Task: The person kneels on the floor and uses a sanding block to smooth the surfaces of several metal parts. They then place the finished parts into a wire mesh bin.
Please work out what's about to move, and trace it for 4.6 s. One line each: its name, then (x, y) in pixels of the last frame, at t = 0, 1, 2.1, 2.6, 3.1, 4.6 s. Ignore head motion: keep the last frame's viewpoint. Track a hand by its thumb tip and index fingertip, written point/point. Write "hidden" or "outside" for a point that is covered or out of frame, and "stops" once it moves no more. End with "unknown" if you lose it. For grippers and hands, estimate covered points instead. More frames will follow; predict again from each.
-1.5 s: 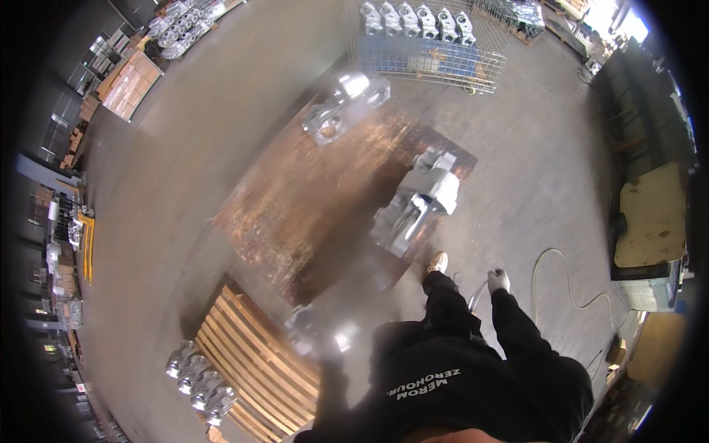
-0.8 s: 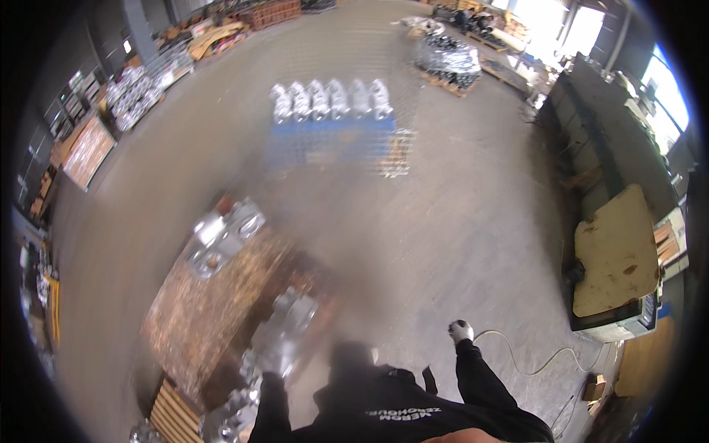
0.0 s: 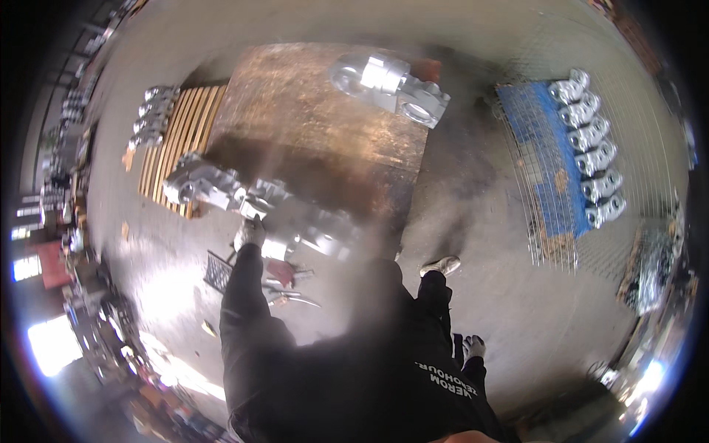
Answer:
silver cast metal part: (390, 89) (386, 83) (359, 188) (310, 189) hidden hidden
left hand: (258, 216)/(250, 224) (379, 48)/(368, 57) (347, 188)/(345, 200) (319, 208)/(325, 220) (435, 90)/(431, 85) (584, 126)/(587, 114)
right hand: (473, 335)/(473, 333) (461, 103)/(457, 117) (412, 195)/(415, 207) (475, 120)/(473, 124) (546, 192)/(541, 197) (633, 258)/(632, 264)

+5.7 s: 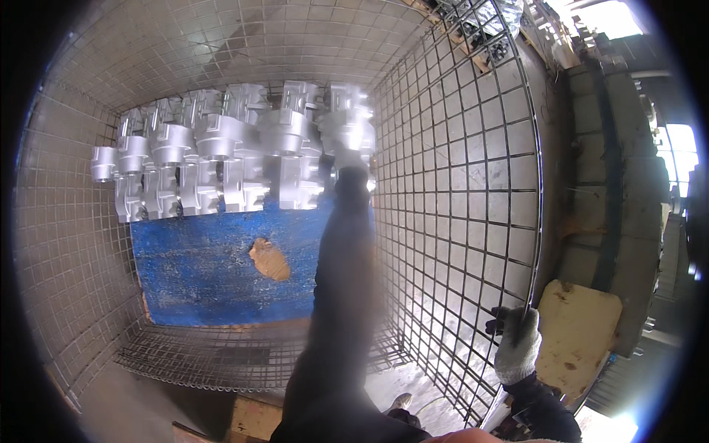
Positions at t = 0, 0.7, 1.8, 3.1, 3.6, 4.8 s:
silver cast metal part: (349, 133) (348, 164) (321, 308) outside outside outside
left hand: (356, 117)/(351, 119) (355, 154)/(352, 155) (329, 334)/(324, 312) outside outside outside
right hand: (509, 319)/(502, 316) (497, 321)/(495, 312) (499, 231)/(488, 233) (299, 375)/(297, 362) (257, 402)/(258, 393) outside

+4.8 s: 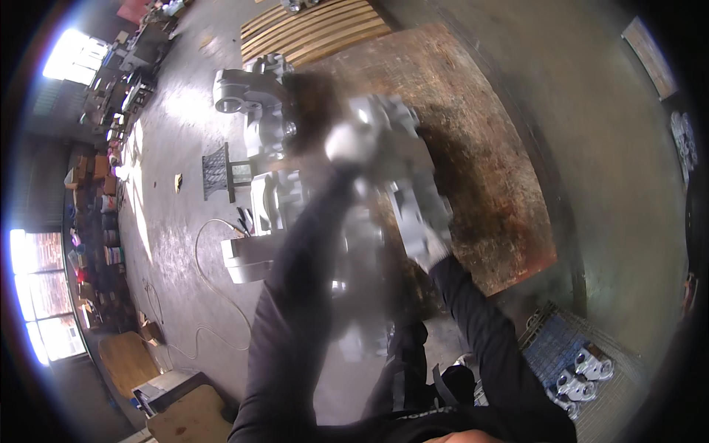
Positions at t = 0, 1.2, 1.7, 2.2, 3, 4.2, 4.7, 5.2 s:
silver cast metal part: (393, 172) hidden hidden hidden hidden (337, 80) stops
silver cast metal part: (521, 437) (521, 437) (521, 437) (521, 437) (516, 440) outside (522, 358) (442, 169)
left hand: (381, 122)/(371, 126) (580, 387)/(586, 381) outside outside outside outside (558, 387)/(544, 381) (453, 115)/(440, 119)
right hand: (407, 208)/(397, 205) (498, 441)/(501, 439) outside outside outside outside (510, 389)/(497, 384) (456, 228)/(453, 229)

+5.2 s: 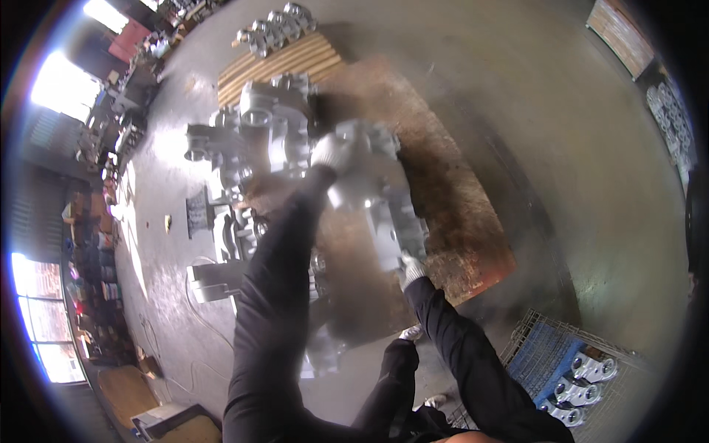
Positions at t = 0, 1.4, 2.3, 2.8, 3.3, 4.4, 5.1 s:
silver cast metal part: (377, 194) hidden hidden hidden hidden (346, 102) (346, 102)
silver cast metal part: (547, 430) (547, 430) (547, 430) (547, 431) outside outside (386, 308)
left hand: (363, 143)/(356, 148) (436, 330)/(434, 320) outside/(556, 438) (557, 435)/(563, 425) outside outside (385, 306)/(375, 299)
right hand: (404, 249)/(401, 250) outside outside outside outside outside (413, 358)/(405, 355)

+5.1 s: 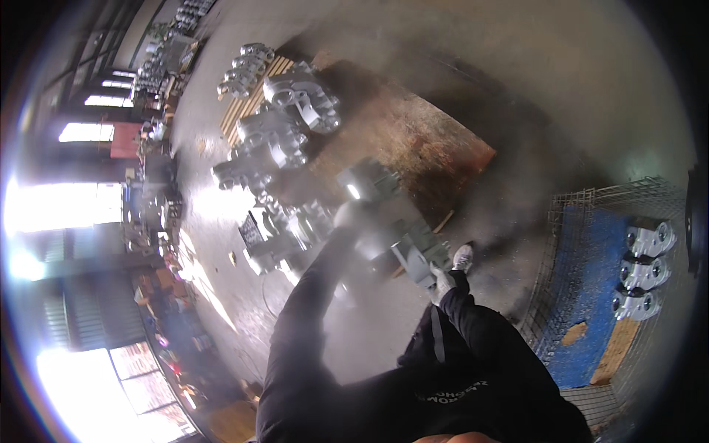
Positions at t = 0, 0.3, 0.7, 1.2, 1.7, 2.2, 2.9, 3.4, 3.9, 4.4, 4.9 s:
silver cast metal part: (388, 225) (347, 225) (344, 204) stops
silver cast metal part: (636, 303) (636, 303) (636, 303) (636, 303) (636, 303) (634, 286) (632, 301) (618, 327) (592, 349) (600, 347) (561, 340)
left hand: (375, 217)/(367, 216) (329, 211)/(326, 220) (339, 184)/(332, 187) (536, 285)/(536, 280) (641, 320)/(644, 313) (654, 298)/(656, 281) (637, 320)/(640, 311) (620, 342)/(623, 335) (603, 372)/(606, 361) (611, 370)/(612, 363) (593, 377)/(583, 367)
right hand: (430, 262)/(425, 263) (474, 270)/(473, 268) (561, 365)/(565, 365) outside outside outside outside outside outside outside (548, 399)/(549, 386)

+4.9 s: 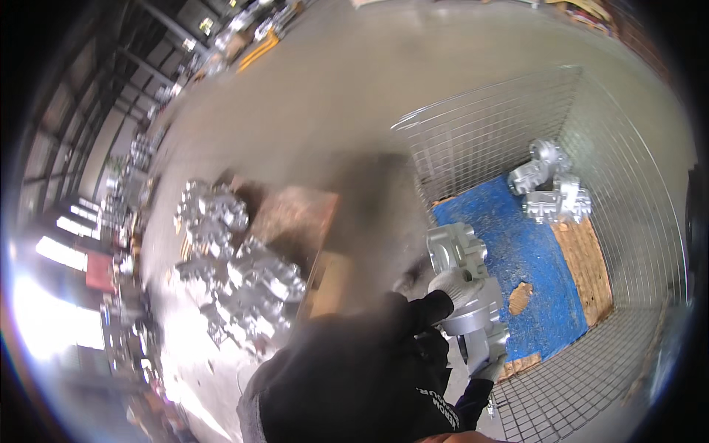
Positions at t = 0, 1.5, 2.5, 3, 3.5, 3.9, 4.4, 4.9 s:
silver cast metal part: (470, 297) (268, 228) hidden hidden hidden hidden hidden (286, 256)
silver cast metal part: (556, 203) (556, 203) (556, 203) (556, 203) (557, 203) (552, 228) (535, 285) (500, 286)
left hand: (477, 283)/(466, 286) (256, 231)/(257, 238) (508, 200)/(510, 194) (571, 195)/(576, 184) (571, 198)/(567, 190) (548, 237)/(549, 230) (557, 284)/(554, 267) (520, 282)/(519, 279)
right hand: (507, 357)/(499, 346) (396, 248)/(399, 251) (565, 423)/(569, 440) outside outside (557, 429)/(560, 437) (570, 416)/(572, 424) (506, 385)/(504, 375)

